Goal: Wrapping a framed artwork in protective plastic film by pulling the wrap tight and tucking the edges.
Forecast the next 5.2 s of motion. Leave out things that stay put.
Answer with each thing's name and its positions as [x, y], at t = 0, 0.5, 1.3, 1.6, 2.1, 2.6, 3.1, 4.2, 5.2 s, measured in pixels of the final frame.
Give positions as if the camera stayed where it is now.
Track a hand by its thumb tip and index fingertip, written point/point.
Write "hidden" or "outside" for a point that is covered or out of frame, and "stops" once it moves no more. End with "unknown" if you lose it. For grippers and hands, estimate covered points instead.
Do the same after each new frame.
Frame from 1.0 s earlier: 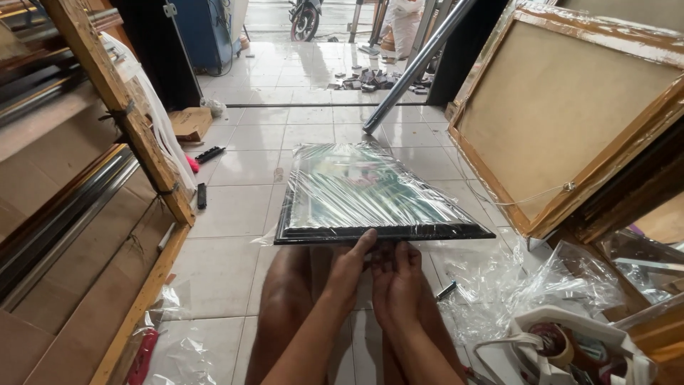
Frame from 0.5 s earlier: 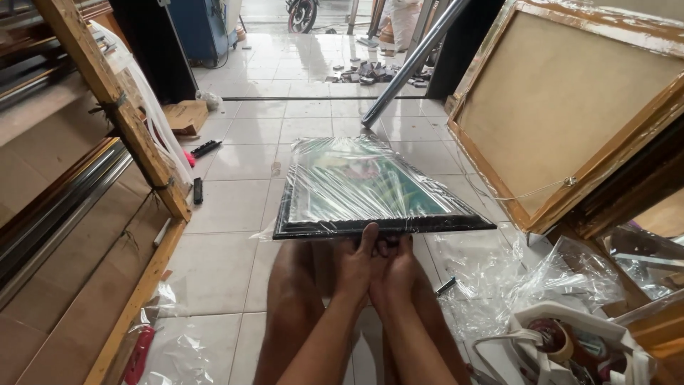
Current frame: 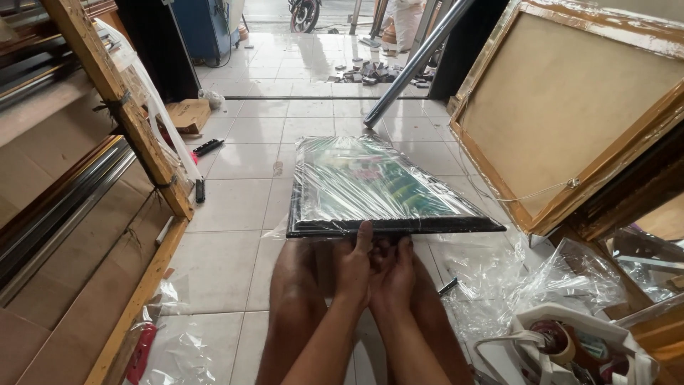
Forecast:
black-framed picture: [374, 185] [373, 185] [367, 182] [364, 182] [361, 180] [359, 180] [360, 177] [355, 181] [363, 180]
clear plastic wrapping film: [370, 189] [368, 190] [365, 189] [364, 191] [360, 193] [356, 191] [359, 184] [354, 187] [361, 186]
left hand: [368, 220]/[378, 238] [366, 225]/[380, 260] [316, 223]/[304, 222] [293, 219]/[295, 224] [310, 239]/[305, 236] [307, 239]/[303, 230] [362, 231]/[353, 190] [323, 231]/[342, 222] [347, 238]/[350, 236]
right hand: [403, 234]/[390, 238] [402, 232]/[388, 236] [437, 233]/[437, 233] [434, 223]/[429, 227] [443, 242]/[452, 244] [396, 230]/[387, 202] [401, 227]/[384, 202] [394, 240]/[387, 239] [389, 259]/[401, 238]

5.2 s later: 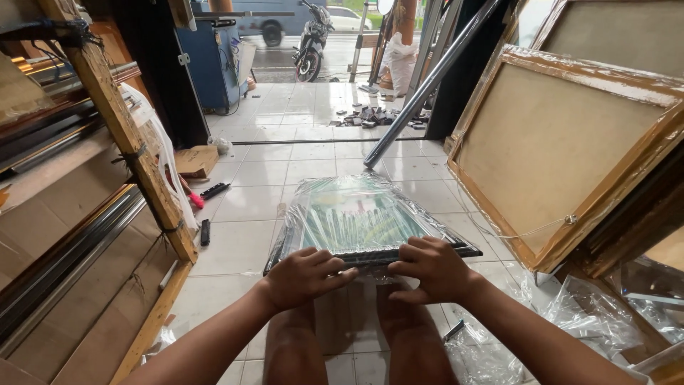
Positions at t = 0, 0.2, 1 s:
left hand: [345, 277]/[347, 274] [345, 278]/[341, 282] [351, 258]/[343, 260]
right hand: [386, 296]/[396, 275] [387, 271]/[403, 267] [390, 255]/[392, 257]

